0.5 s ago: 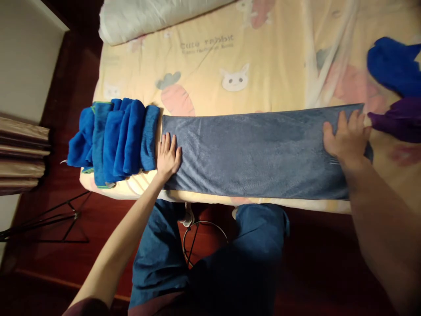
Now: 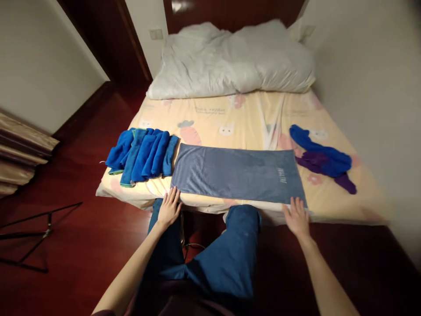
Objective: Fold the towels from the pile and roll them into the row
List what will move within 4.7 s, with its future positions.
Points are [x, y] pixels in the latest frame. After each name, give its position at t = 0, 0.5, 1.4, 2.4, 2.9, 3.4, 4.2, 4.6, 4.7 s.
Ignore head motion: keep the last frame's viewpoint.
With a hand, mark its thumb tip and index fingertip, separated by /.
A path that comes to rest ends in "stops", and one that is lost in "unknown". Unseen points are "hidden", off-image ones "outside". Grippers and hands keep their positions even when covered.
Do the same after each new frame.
gray-blue towel with white lettering: [236, 175] [236, 175] [236, 175] [236, 175] [237, 169] [238, 169] [238, 167] [244, 166] [248, 165]
left hand: [180, 202]/[180, 189] [172, 217]/[175, 210] [171, 212]/[174, 210] [196, 196]/[200, 195] [233, 148]/[235, 146] [235, 146]/[235, 144] [239, 139]/[241, 137] [244, 128]/[245, 128] [246, 121]/[247, 121]
right hand: [285, 204]/[291, 199] [246, 297]/[240, 282] [224, 210]/[228, 201] [236, 195]/[235, 196] [237, 195]/[234, 198] [237, 195]/[236, 203] [237, 197]/[237, 201] [246, 202]/[246, 204] [252, 206]/[252, 206]

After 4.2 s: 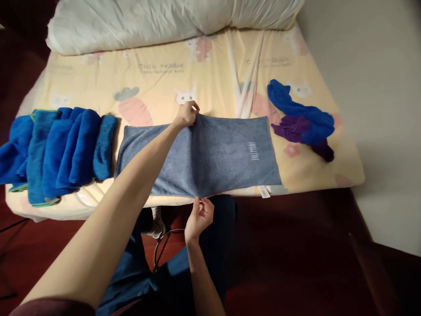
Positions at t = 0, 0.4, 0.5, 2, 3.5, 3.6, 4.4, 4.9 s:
gray-blue towel with white lettering: [197, 156] [201, 156] [201, 157] hidden [110, 104] [101, 77] [166, 152] [164, 153]
left hand: [198, 113]/[201, 110] [195, 95]/[198, 95] [190, 81]/[193, 82] unknown
right hand: [198, 199]/[200, 201] [205, 209]/[208, 207] [210, 218]/[214, 212] unknown

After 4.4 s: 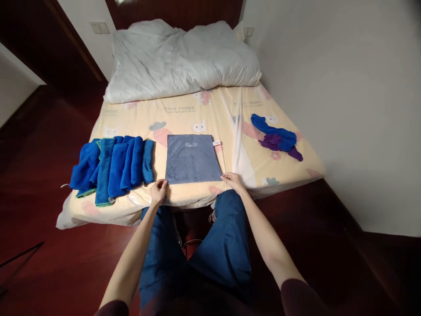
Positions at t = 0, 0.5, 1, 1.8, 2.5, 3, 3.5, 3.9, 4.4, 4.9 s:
gray-blue towel with white lettering: [193, 160] [192, 160] [193, 161] [190, 166] [190, 168] [192, 168] stops
left hand: [166, 181]/[165, 181] [161, 183]/[161, 184] [165, 183]/[164, 185] [164, 190]/[161, 189] [209, 195]/[214, 188] [198, 169]/[202, 169] [173, 141]/[172, 141] [173, 137]/[172, 138] [174, 142]/[176, 142] [176, 147]/[177, 146]
right hand: [219, 176]/[222, 176] [222, 184]/[223, 183] [216, 179]/[218, 175] [215, 183]/[217, 182] [209, 143]/[214, 146] [213, 140]/[214, 147] [211, 141]/[214, 145] stops

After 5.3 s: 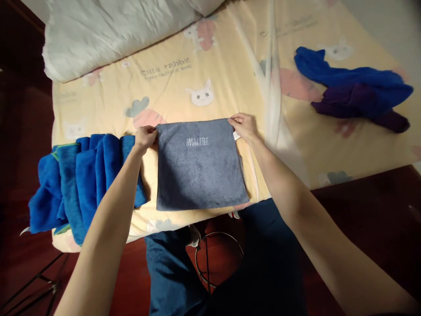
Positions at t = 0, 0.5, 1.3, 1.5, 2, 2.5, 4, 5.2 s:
left hand: [158, 130]/[158, 131] [161, 130]/[155, 126] [182, 139]/[176, 126] [176, 139]/[169, 127] [180, 193]/[175, 176] [168, 231]/[165, 214] [169, 219]/[176, 209] [165, 210]/[167, 211]
right hand: [227, 118]/[229, 120] [226, 118]/[230, 121] [212, 135]/[211, 124] [214, 134]/[214, 120] [251, 163]/[252, 149] [238, 211]/[228, 198] [257, 202]/[245, 194] [256, 188]/[252, 189]

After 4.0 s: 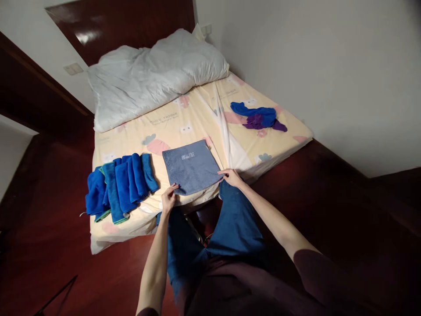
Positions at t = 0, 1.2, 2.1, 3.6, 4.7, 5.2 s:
right hand: [225, 177]/[217, 173] [221, 168]/[221, 170] [221, 169]/[219, 169] [221, 170]/[220, 168] [221, 178]/[214, 175] [221, 180]/[213, 173]

